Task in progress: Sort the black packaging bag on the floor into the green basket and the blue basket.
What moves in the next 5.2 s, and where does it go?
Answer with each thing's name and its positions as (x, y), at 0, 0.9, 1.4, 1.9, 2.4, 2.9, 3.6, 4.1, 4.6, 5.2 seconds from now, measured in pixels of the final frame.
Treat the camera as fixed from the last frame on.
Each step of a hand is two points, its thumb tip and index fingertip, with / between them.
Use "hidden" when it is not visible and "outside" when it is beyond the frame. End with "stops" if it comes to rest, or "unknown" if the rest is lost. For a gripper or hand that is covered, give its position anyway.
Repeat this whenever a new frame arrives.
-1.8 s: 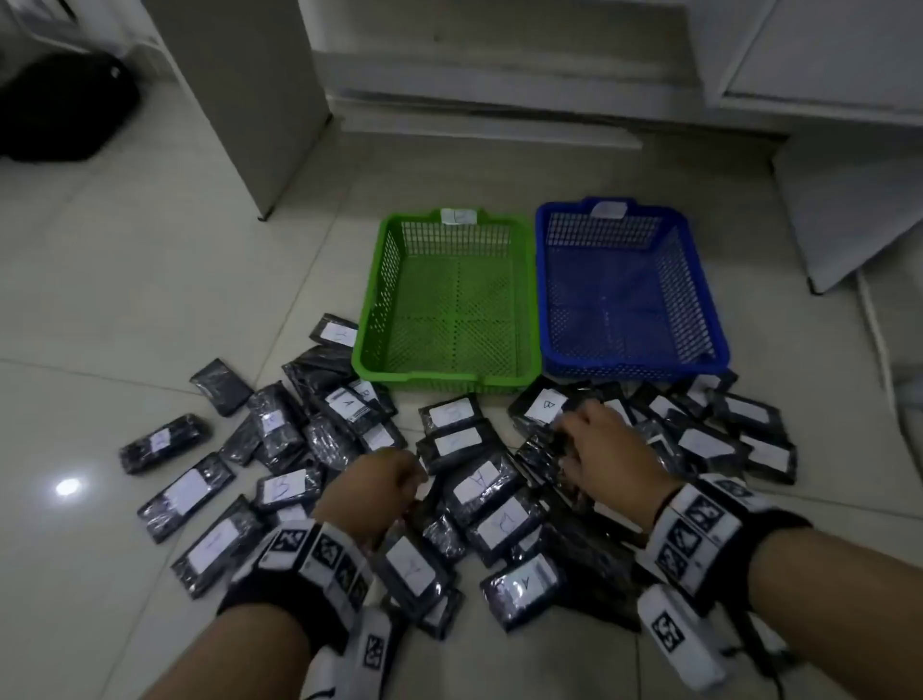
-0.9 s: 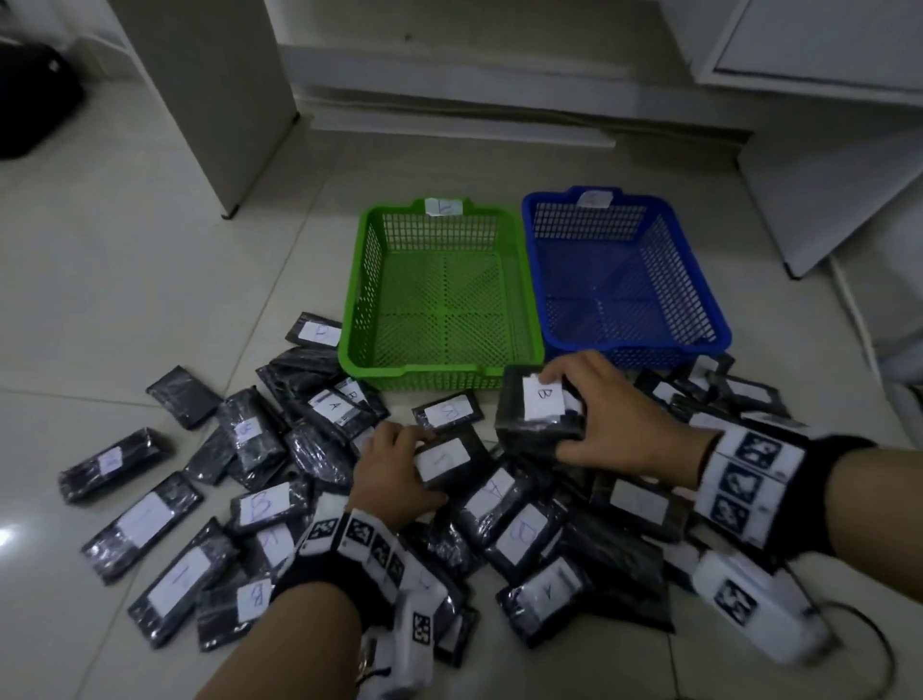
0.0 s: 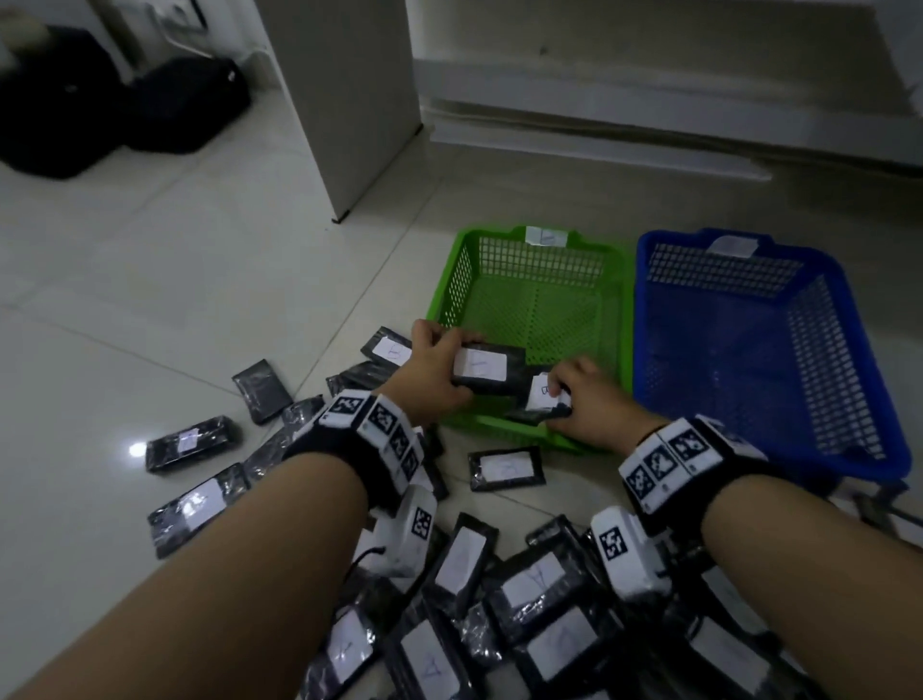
black packet with white label B: (544, 393) (563, 408) stops
black packet with white label: (486, 367) (495, 408) (478, 408) (478, 408) (478, 408) (478, 408) (478, 408) hidden hidden hidden
black packet with white label: (506, 468) (506, 468) (490, 472) (495, 522) (474, 493) (466, 397) (475, 379) hidden hidden hidden
black packet with white label: (461, 560) (461, 560) (461, 560) (447, 540) (410, 413) (433, 361) (429, 365) (487, 401) stops
black packet with white label A: (532, 582) (532, 582) (532, 582) (532, 582) (532, 582) (532, 582) (532, 582) (532, 582) (532, 582) (557, 465)
left hand: (464, 391)/(473, 339) (474, 393)/(486, 384) (477, 589)/(457, 524) (440, 546)/(452, 502) (419, 444)/(410, 397) (431, 386)/(422, 354) (422, 390)/(418, 363) (472, 409)/(482, 391) (444, 494)/(453, 476) (464, 552)/(472, 537)
right hand: (547, 429)/(555, 399) (545, 430)/(547, 437) (524, 502)/(499, 477) (522, 518)/(495, 502) (497, 507)/(487, 492) (479, 415)/(486, 401) (499, 384)/(494, 381) (542, 387)/(533, 391) (536, 508)/(517, 479) (545, 515)/(549, 432)

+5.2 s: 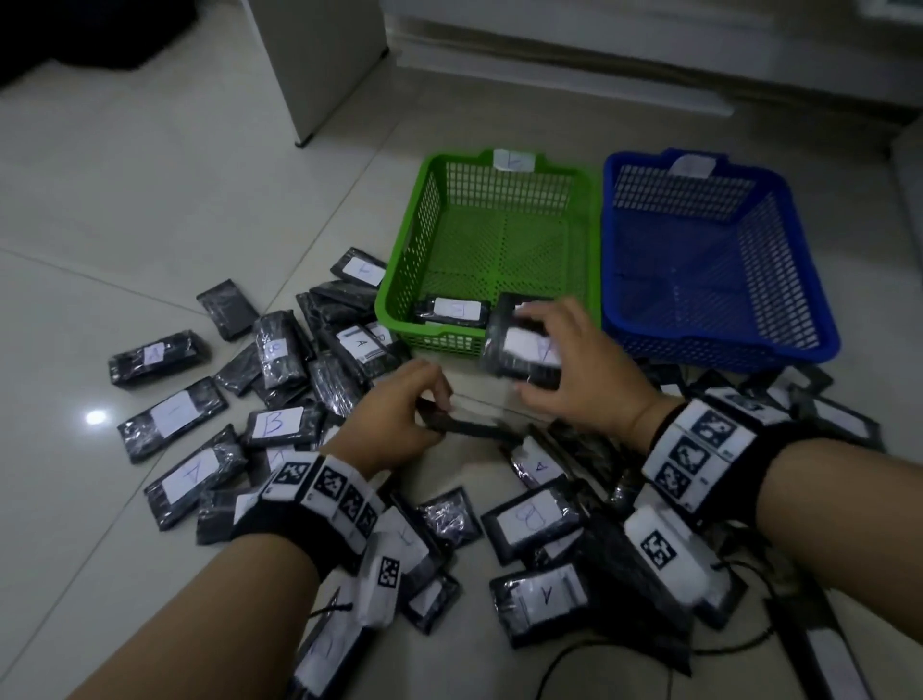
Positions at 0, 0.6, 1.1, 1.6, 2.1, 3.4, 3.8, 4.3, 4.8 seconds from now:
black packet with white label A: (525, 343) (659, 286) (657, 321) (657, 321) (657, 321) (657, 321) hidden hidden hidden
black packet with white label B: (469, 426) (543, 284) (539, 322) stops
black packet with white label A: (535, 462) (535, 462) (535, 462) (544, 460) (523, 419) (578, 287) (676, 314) (684, 322) (684, 322)
black packet with white label: hidden (593, 434) (593, 434) (586, 435) (609, 409) hidden hidden hidden hidden
black packet with white label A: hidden hidden hidden hidden hidden hidden hidden (673, 440) (647, 421)
left hand: (438, 430)/(446, 415) (542, 319)/(521, 293) (517, 319)/(527, 294) (542, 454)/(566, 428) (518, 448)/(533, 391) (579, 321)/(568, 262) (664, 326)/(670, 286) (682, 465)/(686, 422) (646, 378)/(653, 374)
right hand: (513, 390)/(518, 316) (658, 297)/(657, 272) (656, 295)/(640, 291) (580, 476)/(574, 409) (597, 382)/(573, 365) (654, 288)/(645, 284) (774, 372)/(764, 341) (687, 485)/(692, 433) (732, 419)/(728, 393)

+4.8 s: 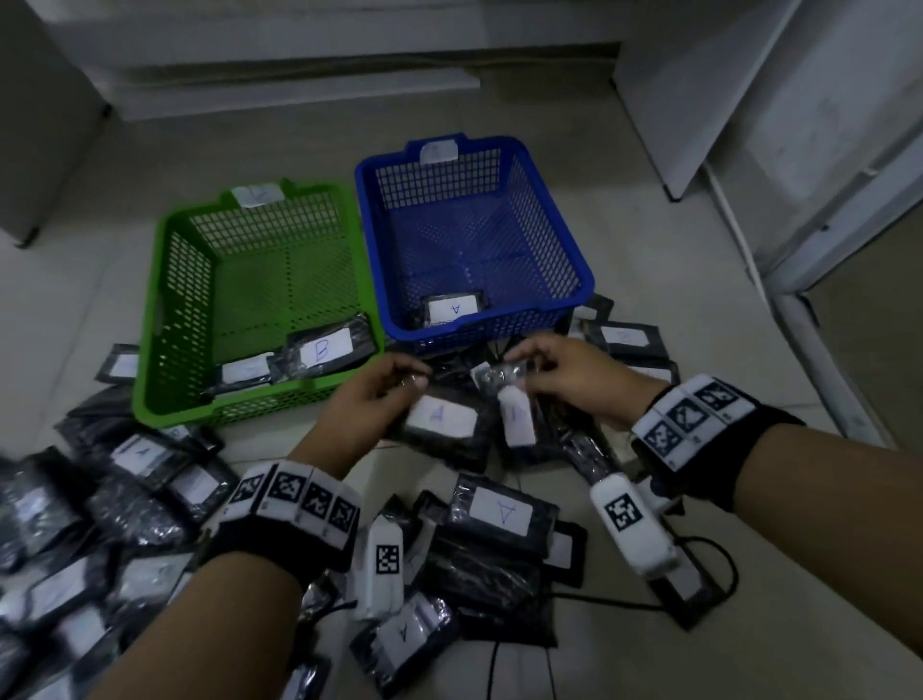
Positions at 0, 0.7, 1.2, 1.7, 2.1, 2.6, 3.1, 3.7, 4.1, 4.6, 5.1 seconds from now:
black packet with white label A: (443, 419) (446, 273) (468, 301) (456, 303) (456, 303) (456, 303) (456, 303) (456, 303) (456, 303) (456, 303) hidden
black packet with white label A: (518, 414) (529, 270) (518, 296) stops
black packet with white label A: hidden (459, 382) (459, 382) (445, 396) (396, 411) (277, 436) (217, 374) (454, 278) (437, 281) (437, 281) hidden
small black packet with white label B: hidden (536, 402) (536, 402) (522, 408) (472, 376) (286, 321) (262, 350) (235, 381) stops
small black packet with white label B: hidden hidden hidden hidden (451, 445) (451, 445) (451, 445) (451, 445) (455, 442) (379, 437) (304, 348)
black packet with white label A: (490, 381) (490, 381) (490, 381) (490, 381) (490, 381) (490, 381) (490, 381) (490, 381) (484, 385) (431, 400) (431, 291)
left hand: (422, 381)/(428, 374) (435, 282)/(417, 241) (446, 312)/(446, 299) (466, 446)/(467, 407) (372, 408)/(352, 392) (234, 435)/(227, 421) (188, 391)/(170, 367) (425, 306)/(404, 262) (462, 456)/(448, 404) (379, 447)/(367, 404) (291, 341)/(296, 322)
right hand: (515, 385)/(509, 361) (551, 259)/(546, 228) (545, 282)/(534, 285) (519, 427)/(529, 382) (473, 373)/(470, 355) (306, 311)/(279, 287) (324, 305)/(303, 307) (528, 382)/(512, 374) (489, 414)/(496, 364) (447, 392)/(431, 378) (453, 273)/(435, 268)

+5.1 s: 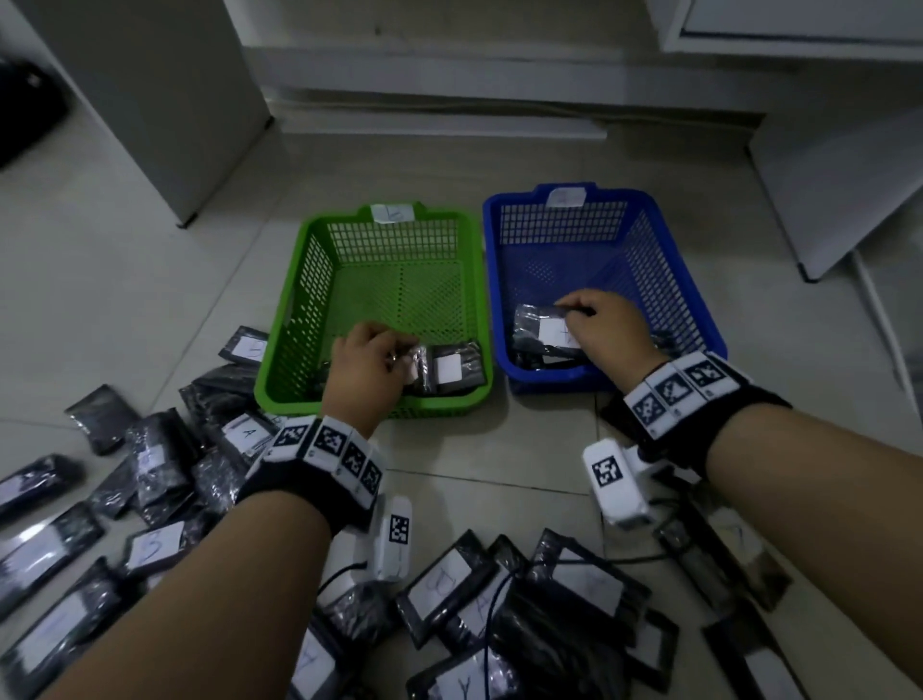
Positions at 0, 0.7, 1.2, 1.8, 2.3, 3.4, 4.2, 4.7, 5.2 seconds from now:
black packet with white label A: (548, 332) (564, 347) (564, 347) hidden hidden hidden hidden hidden hidden
black packet with white label A: (587, 580) (591, 583) (593, 436) (523, 361) (558, 342) stops
black packet with white label B: (678, 463) (663, 460) (668, 440) (610, 337) (614, 320) (342, 377) stops
black packet with white label B: (440, 583) (440, 583) (440, 583) (440, 583) (440, 583) (440, 583) (364, 338) (423, 368) (418, 369)
black packet with white label B: hidden hidden hidden hidden hidden (270, 561) (249, 441) (327, 359) (293, 374)
left hand: (405, 356)/(411, 338) (568, 597)/(579, 539) (567, 433)/(549, 409) (487, 361)/(474, 339) (513, 335)/(501, 308) (304, 578)/(293, 532) (287, 456)/(264, 392) (317, 390)/(321, 351) (221, 508)/(230, 493)
right hand: (572, 318)/(553, 310) (663, 448)/(669, 415) (645, 440)/(638, 418) (625, 343)/(622, 305) (629, 339)/(625, 294) (371, 541)/(365, 520) (362, 358)/(347, 322) (430, 372)/(414, 348) (343, 522)/(330, 515)

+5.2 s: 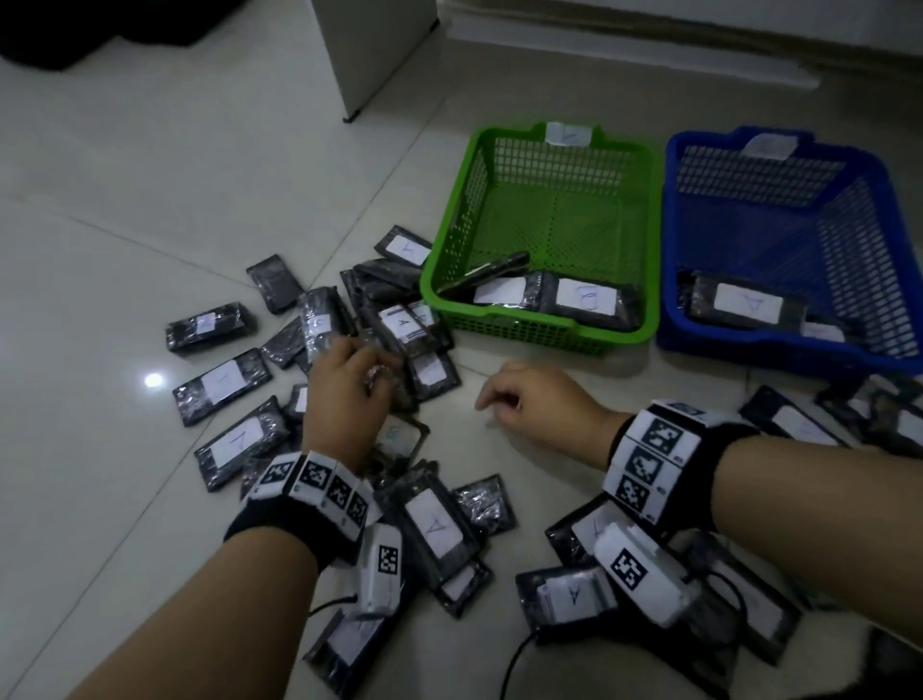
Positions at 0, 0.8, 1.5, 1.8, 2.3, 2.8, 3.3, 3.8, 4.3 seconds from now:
black packet with white label B: (397, 437) (405, 416) (495, 226) (513, 217) (490, 270) stops
small square black packet with white label: (483, 505) (489, 342) (613, 239) (602, 265) (589, 262) stops
black packet with white label A: (433, 522) (433, 522) (433, 522) (433, 522) (427, 511) (423, 501) (479, 408) (735, 285) (831, 283)
black packet with white label A: hidden hidden hidden hidden hidden (359, 505) (389, 451) (587, 306) (738, 236)
left hand: (389, 379)/(395, 369) (411, 406)/(405, 383) (490, 242)/(480, 205) (497, 229)/(484, 203) (419, 338)/(436, 324) (382, 525)/(341, 454) (406, 470)/(395, 448) (598, 319)/(566, 279) (720, 262)/(718, 230)
right hand: (492, 420)/(479, 412) (472, 371)/(492, 336) (603, 267)/(615, 213) (608, 270)/(606, 245) (553, 322)/(527, 324) (413, 548)/(417, 445) (476, 393)/(475, 365) (759, 299)/(768, 261) (875, 297)/(865, 274)

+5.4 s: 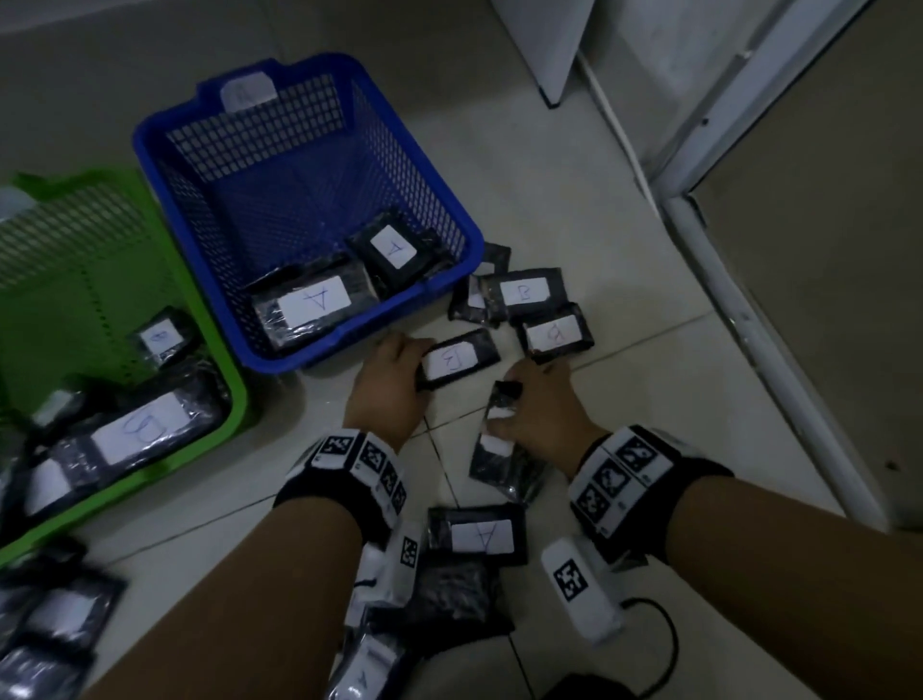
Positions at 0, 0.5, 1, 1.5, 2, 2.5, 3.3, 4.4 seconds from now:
black packet with white label B: (456, 358) (309, 302) (142, 302) (168, 321) (186, 326) (186, 326) (186, 326) hidden
black packet with white label A: (503, 429) (416, 304) (389, 233) (390, 260) stops
black packet with white label B: (554, 333) (554, 333) (554, 333) (554, 333) (554, 333) (575, 351) (578, 389) (117, 330)
black packet with white label B: (524, 292) (524, 292) (524, 292) (524, 292) (524, 292) (524, 292) (519, 383) (1, 385)
left hand: (424, 397)/(428, 351) (290, 323)/(276, 286) (130, 342)/(114, 315) (218, 361)/(192, 342) (300, 380)/(282, 341) (518, 350)/(531, 307) (507, 431)/(504, 357) (195, 437)/(192, 397)
right hand: (486, 421)/(507, 384) (434, 262)/(420, 251) (405, 249)/(393, 240) (405, 295)/(414, 304) (484, 316)/(468, 299) (576, 373)/(593, 344) (588, 370)/(576, 368) (379, 342)/(356, 339)

